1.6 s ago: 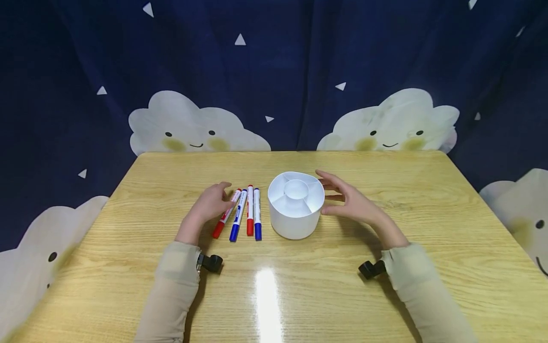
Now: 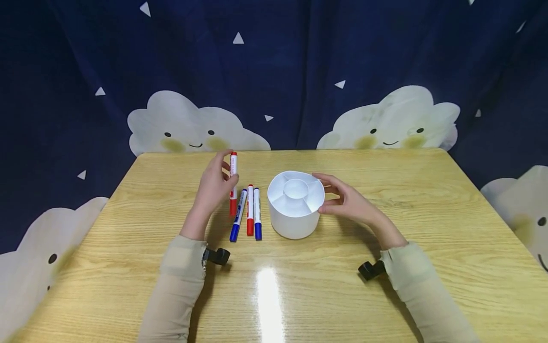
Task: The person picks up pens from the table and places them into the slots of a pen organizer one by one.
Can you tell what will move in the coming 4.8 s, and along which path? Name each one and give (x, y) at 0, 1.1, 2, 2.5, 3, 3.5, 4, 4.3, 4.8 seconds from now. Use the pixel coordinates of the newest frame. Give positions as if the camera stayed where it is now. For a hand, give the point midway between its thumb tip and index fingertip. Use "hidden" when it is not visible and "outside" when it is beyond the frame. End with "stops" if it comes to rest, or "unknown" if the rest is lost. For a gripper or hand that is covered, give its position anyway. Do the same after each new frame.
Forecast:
red-capped white marker: (234, 184) (255, 156) (272, 146) (280, 154) (283, 161) (282, 166) (284, 168) (286, 170) (287, 171)
left hand: (237, 163) (254, 135) (264, 127) (271, 138) (276, 148) (280, 156) (283, 161) (285, 164) (288, 167)

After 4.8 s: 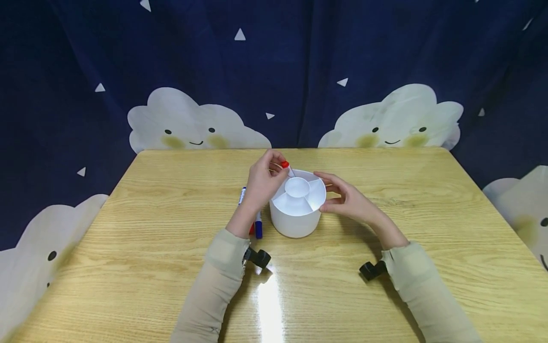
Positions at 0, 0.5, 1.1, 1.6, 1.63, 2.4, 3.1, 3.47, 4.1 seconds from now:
blue-capped white marker: (242, 195) (242, 195) (242, 195) (239, 214) (239, 214) (240, 214) (241, 204) (244, 199) (246, 189)
left hand: (289, 165) (276, 165) (254, 175) (249, 189) (248, 189) (250, 189) (250, 178) (250, 173) (250, 164)

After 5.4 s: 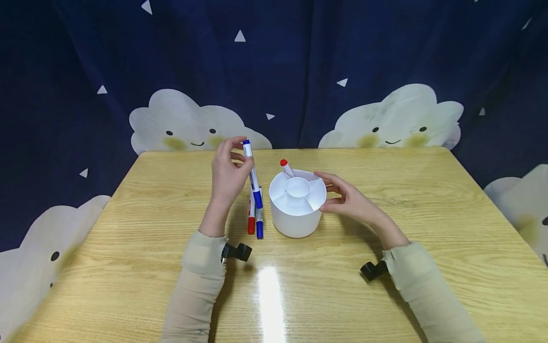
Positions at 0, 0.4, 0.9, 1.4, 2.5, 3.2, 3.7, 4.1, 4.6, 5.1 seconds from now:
blue-capped white marker: (253, 174) (256, 165) (263, 156) (274, 153) (287, 173) (289, 179) (290, 183) stops
left hand: (251, 149) (252, 139) (259, 129) (266, 130) (283, 155) (289, 166) (292, 174) (292, 176) (286, 172) (271, 167)

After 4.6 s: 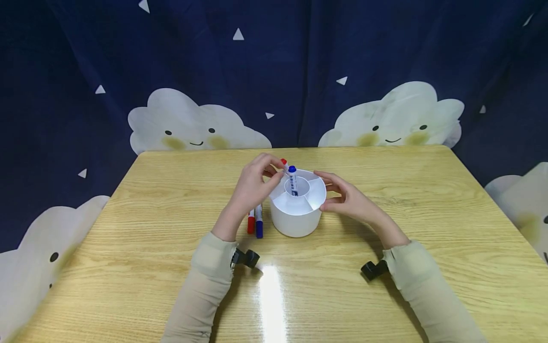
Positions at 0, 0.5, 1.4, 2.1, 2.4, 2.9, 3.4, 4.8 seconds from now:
red-capped white marker: (251, 221) (251, 221) (251, 221) (250, 209) (249, 205) (248, 196) (250, 188) (259, 155)
left hand: (285, 171) (270, 166) (257, 182) (256, 186) (254, 182) (251, 173) (250, 164) (253, 132)

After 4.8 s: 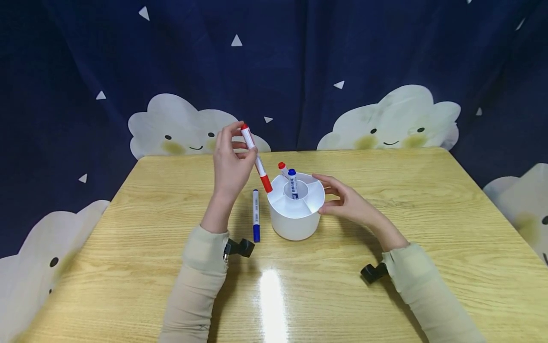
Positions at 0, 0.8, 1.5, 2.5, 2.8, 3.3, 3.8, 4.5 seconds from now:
red-capped white marker: (257, 159) (267, 170) (272, 177) (276, 182) stops
left hand: (252, 136) (264, 150) (273, 162) (279, 171) (279, 170) (272, 167) (262, 174) (259, 189)

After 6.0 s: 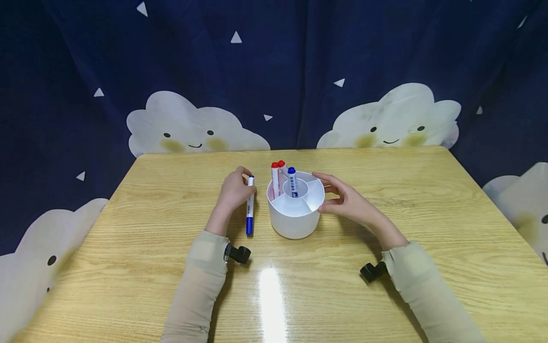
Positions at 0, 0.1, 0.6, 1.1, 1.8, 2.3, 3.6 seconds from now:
blue-capped white marker: (250, 206) (251, 205) (251, 195) (248, 189) (252, 183) (259, 176) (283, 192)
left hand: (254, 181) (254, 181) (253, 170) (249, 164) (251, 155) (255, 149) (282, 178)

